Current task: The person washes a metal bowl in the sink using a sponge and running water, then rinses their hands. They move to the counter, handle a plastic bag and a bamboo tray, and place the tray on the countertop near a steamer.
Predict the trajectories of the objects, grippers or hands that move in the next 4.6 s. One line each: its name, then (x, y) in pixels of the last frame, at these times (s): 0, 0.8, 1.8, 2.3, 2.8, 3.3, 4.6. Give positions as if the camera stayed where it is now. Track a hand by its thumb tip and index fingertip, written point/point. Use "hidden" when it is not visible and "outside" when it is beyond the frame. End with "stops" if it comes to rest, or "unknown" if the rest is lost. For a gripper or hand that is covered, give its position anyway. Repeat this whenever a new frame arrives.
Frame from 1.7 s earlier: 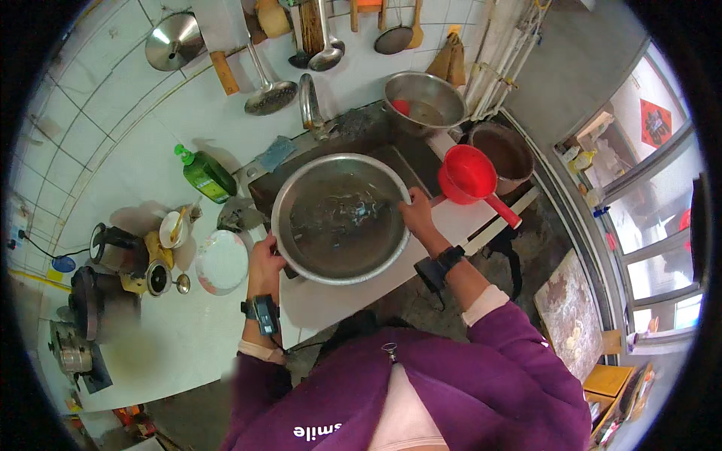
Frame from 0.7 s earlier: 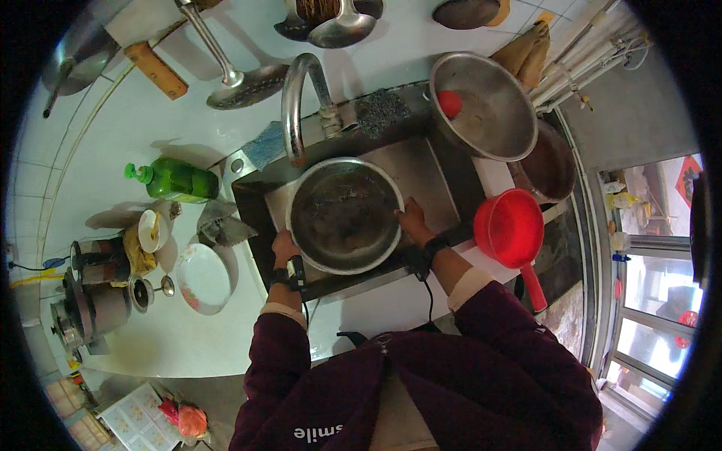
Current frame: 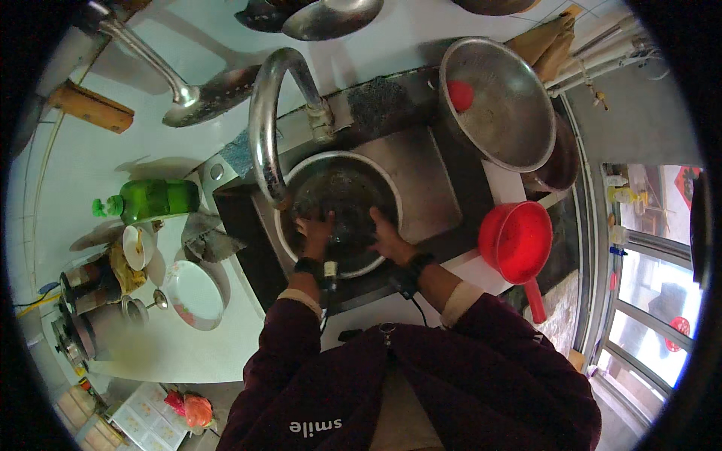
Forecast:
dark gray scouring cloth: (351, 225) (348, 237) (356, 238) (355, 238) (361, 241) (353, 238) hidden
left hand: (331, 214)/(311, 204) (332, 206)/(327, 215) (351, 212)/(344, 222) (336, 217)/(316, 213) (360, 217)/(352, 222) (330, 217)/(310, 211) (352, 238)/(331, 207)
right hand: (371, 208)/(364, 211) (351, 214)/(347, 222) (349, 215)/(341, 218) (368, 209)/(359, 214) (358, 217)/(346, 222) (373, 212)/(361, 216) (342, 233)/(321, 224)

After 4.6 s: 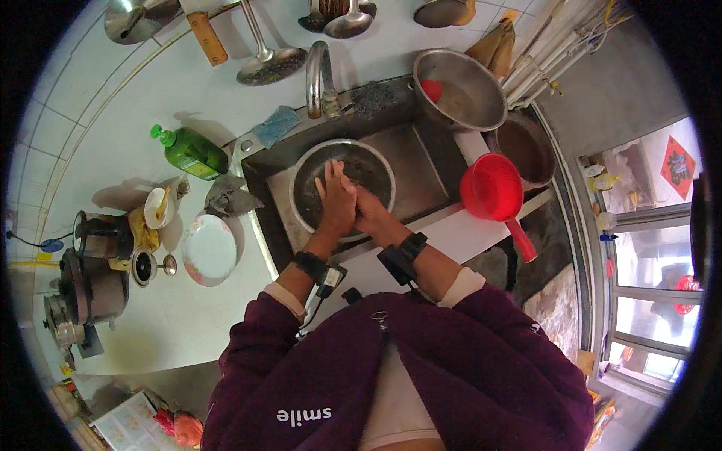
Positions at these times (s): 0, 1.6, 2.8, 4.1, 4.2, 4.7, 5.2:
stainless steel bowl: (342, 189) (330, 193) (311, 193) (317, 177) (324, 176) stops
dark gray scouring cloth: hidden hidden hidden (371, 142) (367, 137) (352, 133) (398, 195)
left hand: (356, 186)/(340, 162) (307, 239)/(304, 232) (286, 161)/(275, 170) (317, 222)/(318, 218) (322, 221)/(322, 218) (336, 226)/(334, 222) (323, 220)/(326, 221)
right hand: (348, 179)/(332, 176) (372, 194)/(376, 185) (363, 200)/(352, 200) (365, 152)/(367, 128) (361, 147)/(364, 120) (346, 141)/(348, 111) (396, 182)/(394, 189)

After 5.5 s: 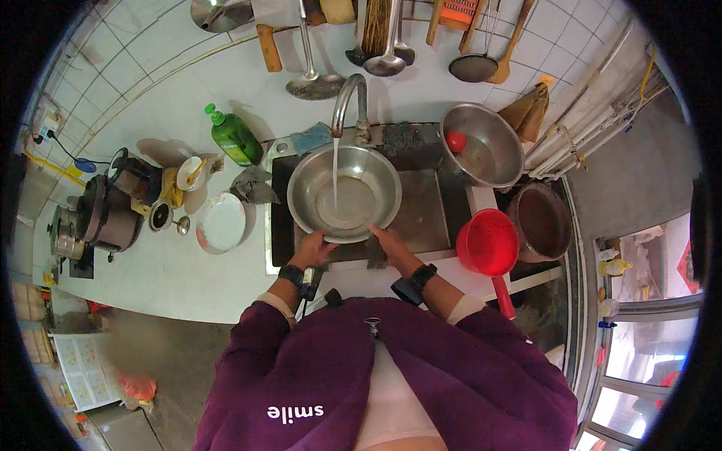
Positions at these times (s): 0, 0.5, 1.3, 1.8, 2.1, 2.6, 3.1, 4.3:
stainless steel bowl: (344, 194) (345, 194) (339, 200) (339, 210) stops
dark gray scouring cloth: (376, 251) (371, 247) (368, 256) (369, 262) (370, 264) stops
left hand: (331, 241)/(329, 235) (333, 239)/(331, 236) (329, 247)/(328, 244) (323, 248)/(326, 249) stops
right hand: (372, 226)/(371, 231) (375, 222)/(374, 222) (366, 234)/(367, 235) (367, 239)/(365, 240) (368, 240)/(366, 241) (368, 244)/(367, 245) stops

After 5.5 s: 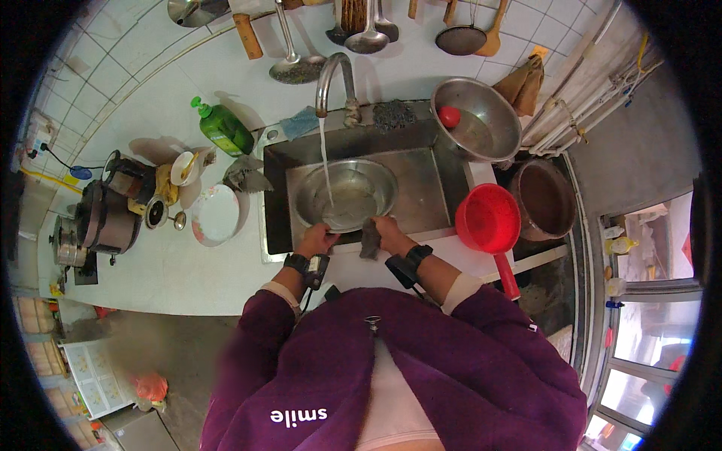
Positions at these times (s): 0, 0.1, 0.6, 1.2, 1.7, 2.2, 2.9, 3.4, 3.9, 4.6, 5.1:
dark gray scouring cloth: (369, 239) (370, 239) (374, 203) (330, 162) (321, 159) (322, 161) (333, 154) (333, 151) (322, 149) (334, 152) (336, 147)
left hand: (332, 237)/(329, 234) (336, 237)/(332, 234) (334, 244)/(332, 226) (320, 170)/(315, 160) (306, 147)/(311, 159) (307, 147)/(307, 152) (308, 141)/(325, 146) (309, 139)/(322, 140) (285, 144)/(306, 145) (327, 132)/(336, 136) (324, 138)/(324, 134)
right hand: (369, 215)/(364, 218) (373, 213)/(368, 217) (381, 186)/(374, 183) (336, 154)/(338, 147) (334, 146)/(334, 139) (331, 144)/(333, 146) (345, 128)/(339, 125) (338, 127)/(323, 134) (317, 138)/(319, 138) (335, 122)/(332, 123) (333, 142)/(337, 130)

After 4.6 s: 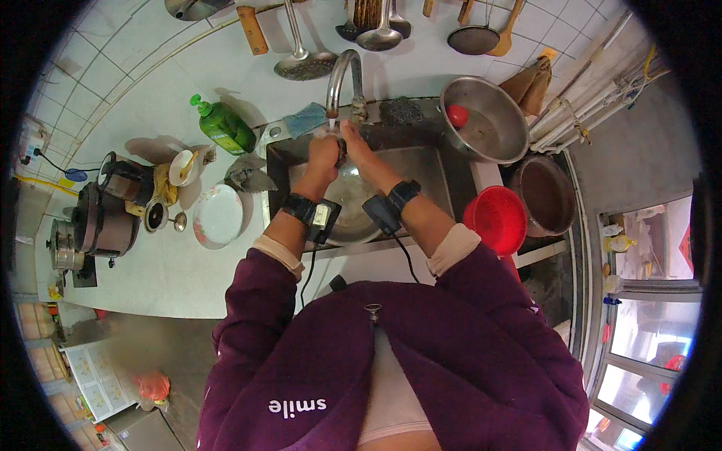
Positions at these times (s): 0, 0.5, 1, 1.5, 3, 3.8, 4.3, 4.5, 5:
left hand: (334, 131)/(343, 134) (331, 137)/(330, 132) (311, 128)/(315, 136) (310, 133)/(314, 133) (311, 137)/(328, 134) (325, 131)/(338, 131) (306, 142)/(326, 142) (309, 135)/(330, 135) (341, 131)/(345, 129)
right hand: (343, 120)/(338, 121) (340, 141)/(344, 128) (348, 134)/(351, 138) (339, 151)/(342, 135) (332, 125)/(324, 142) (348, 130)/(335, 130) (325, 132)/(329, 127) (329, 124)/(329, 130) (348, 120)/(337, 126)

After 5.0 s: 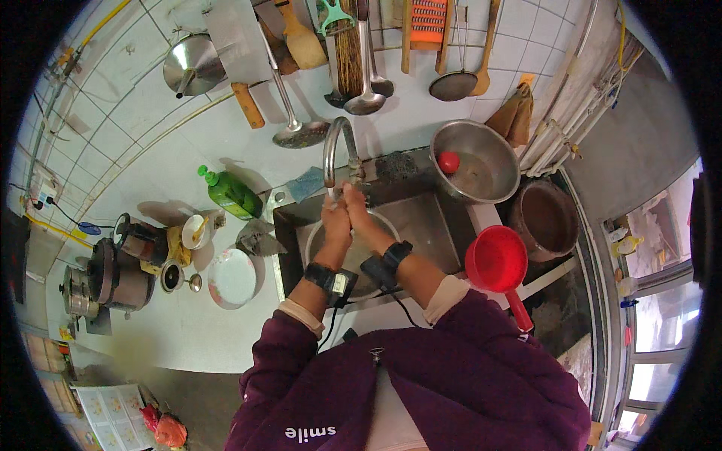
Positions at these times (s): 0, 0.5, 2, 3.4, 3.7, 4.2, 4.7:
dark gray scouring cloth: (344, 203) (337, 200) (334, 203) (332, 200) (328, 203) (341, 212) (342, 216)
left hand: (340, 194)/(344, 191) (311, 188)/(339, 189) (309, 188)/(335, 188) (314, 198)/(331, 195) (311, 203)/(330, 194) (336, 194)/(337, 188) (315, 183)/(335, 185)
right hand: (346, 183)/(336, 188) (332, 197)/(340, 183) (329, 199)/(337, 181) (331, 193)/(332, 186) (333, 191)/(332, 193) (341, 181)/(331, 189) (340, 189)/(336, 181)

